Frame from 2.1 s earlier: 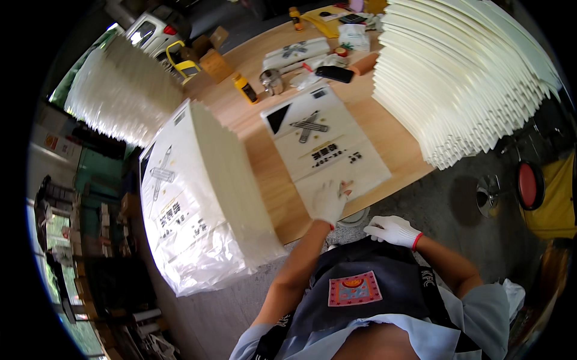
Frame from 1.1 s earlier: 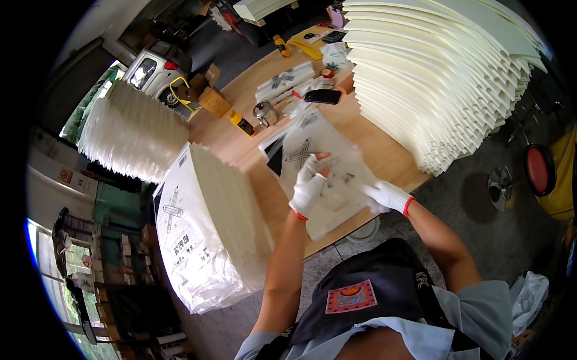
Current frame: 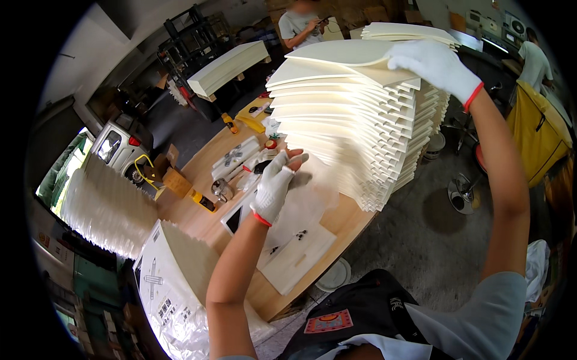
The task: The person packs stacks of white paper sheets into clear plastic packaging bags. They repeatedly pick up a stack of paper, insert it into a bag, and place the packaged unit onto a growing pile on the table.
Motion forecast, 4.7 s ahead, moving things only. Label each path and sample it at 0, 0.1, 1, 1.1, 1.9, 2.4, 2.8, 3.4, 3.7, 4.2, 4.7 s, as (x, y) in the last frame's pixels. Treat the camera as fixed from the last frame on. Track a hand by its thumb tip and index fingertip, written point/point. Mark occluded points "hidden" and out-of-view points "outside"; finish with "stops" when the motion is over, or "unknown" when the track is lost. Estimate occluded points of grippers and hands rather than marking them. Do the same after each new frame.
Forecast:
clear printed plastic bag: (299, 202) (299, 199) (277, 263) (270, 261) (250, 249) (269, 228) (282, 256) (296, 265) (298, 261) (206, 286) (163, 295)
thin stack of white paper sheets: (347, 54) (340, 50) (280, 159) (279, 162) (275, 252) (285, 236) (292, 267) (295, 265) (294, 256) (204, 281) (161, 290)
left hand: (294, 164)/(300, 153) (293, 152)/(299, 141) (215, 164)/(223, 157) (237, 179)/(240, 160) (282, 260)/(282, 238) (318, 245)/(320, 231) (318, 285)/(316, 280) (301, 320)/(295, 323) (303, 330)/(302, 329) (208, 355)/(195, 348) (216, 357)/(215, 354)
right hand: (395, 61)/(393, 60) (388, 46)/(387, 48) (347, 152)/(336, 123) (316, 168)/(308, 140) (324, 245)/(325, 237) (290, 256)/(283, 246) (324, 245)/(323, 237) (351, 277)/(361, 276) (367, 267)/(376, 268) (268, 288)/(264, 293) (252, 327)/(263, 312)

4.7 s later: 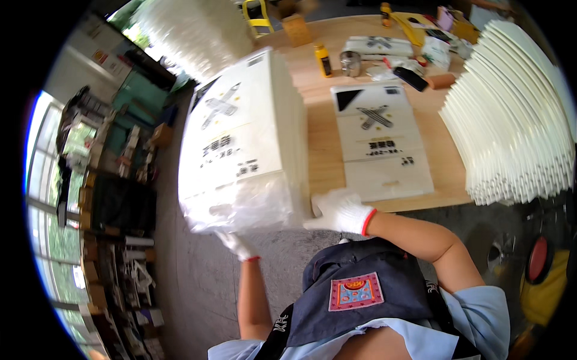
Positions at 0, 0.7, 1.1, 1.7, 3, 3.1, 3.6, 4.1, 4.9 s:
clear printed plastic bag: (381, 142) (386, 142) (389, 140) (420, 152) (414, 144) (415, 144) (463, 150) (438, 126) (384, 133)
thin stack of white paper sheets: (562, 105) (562, 105) (562, 105) (562, 105) (552, 78) (552, 78) (557, 126) (507, 115) (419, 179)
left hand: (230, 224)/(229, 220) (387, 176)/(386, 175) (387, 163)/(389, 165) (442, 206)/(462, 200) (441, 172)/(446, 165) (442, 169)/(448, 163) (542, 87)/(537, 99) (494, 119)/(486, 87) (410, 222)/(418, 204)
right hand: (306, 223)/(325, 212) (399, 217)/(399, 221) (396, 166)/(390, 170) (423, 193)/(416, 195) unknown

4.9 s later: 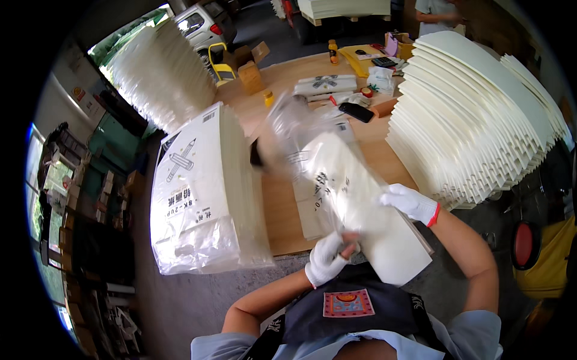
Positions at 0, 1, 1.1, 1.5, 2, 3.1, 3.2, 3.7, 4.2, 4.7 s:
clear printed plastic bag: (320, 171) (331, 211) (334, 224) (330, 216) (331, 218) (196, 187) (173, 193) stops
thin stack of white paper sheets: (365, 207) (334, 222) (334, 224) (330, 210) (331, 211) (195, 180) (177, 185) stops
white tissue: hidden hidden hidden hidden hidden hidden hidden (370, 70) (376, 70) (366, 53)
left hand: (354, 247)/(359, 230) (302, 255)/(297, 255) (302, 272)/(295, 275) (290, 250)/(284, 256) (280, 279)/(279, 277) (151, 233)/(151, 223) (157, 244)/(157, 238) (332, 226)/(331, 227) (378, 79)/(368, 77) (352, 59)/(344, 58)
right hand: (376, 201)/(370, 201) (381, 250)/(387, 249) (384, 274)/(391, 275) (380, 266)/(384, 265) (366, 236)/(362, 235) (215, 183)/(231, 154) (211, 213)/(223, 171) (357, 194)/(359, 186) (382, 201)/(378, 201) (380, 197)/(376, 199)

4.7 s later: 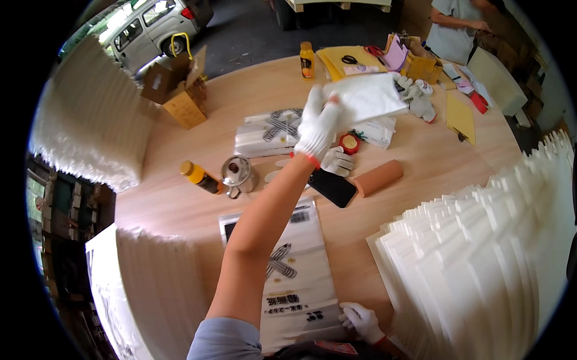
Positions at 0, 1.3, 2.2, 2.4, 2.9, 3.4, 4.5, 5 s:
white tissue: (365, 97) hidden hidden hidden hidden outside outside hidden
right hand: (346, 311)/(342, 306) outside outside/(282, 359) (292, 359)/(281, 357) (293, 359)/(282, 356) (305, 348)/(294, 344) (334, 354)/(320, 345) outside

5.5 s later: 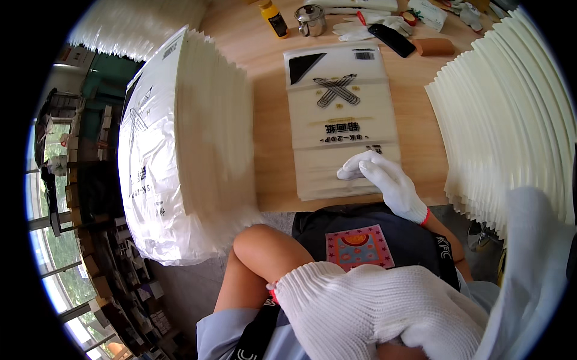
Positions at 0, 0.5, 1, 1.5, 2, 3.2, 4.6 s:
white tissue: (527, 274) (518, 266) (516, 267) (500, 274) (541, 261) (374, 134) (386, 133)
left hand: outside outside outside outside (424, 349)/(445, 341) (347, 161)/(355, 151) (327, 163)/(364, 154)
right hand: (364, 162)/(346, 172) (357, 167)/(342, 172) (356, 170)/(342, 178) (353, 169)/(341, 178) (352, 169)/(339, 177) (402, 144)/(403, 161) (446, 159)/(396, 151)

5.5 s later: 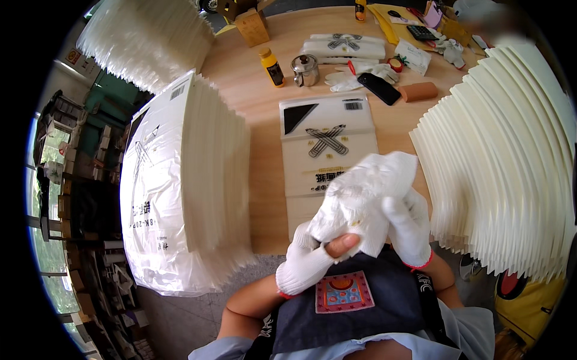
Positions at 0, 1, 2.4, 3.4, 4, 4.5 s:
white tissue: (361, 200) (403, 255) (352, 234) (392, 270) hidden hidden
left hand: (356, 240)/(356, 223) (351, 287)/(412, 256) (327, 226)/(338, 222) (398, 266)/(399, 269) (402, 168)/(396, 163) (412, 166)/(407, 154)
right hand: (388, 201)/(370, 190) (392, 205)/(365, 202) (363, 233)/(355, 230) (399, 305)/(398, 298) (390, 304)/(389, 299) (382, 306)/(382, 300)

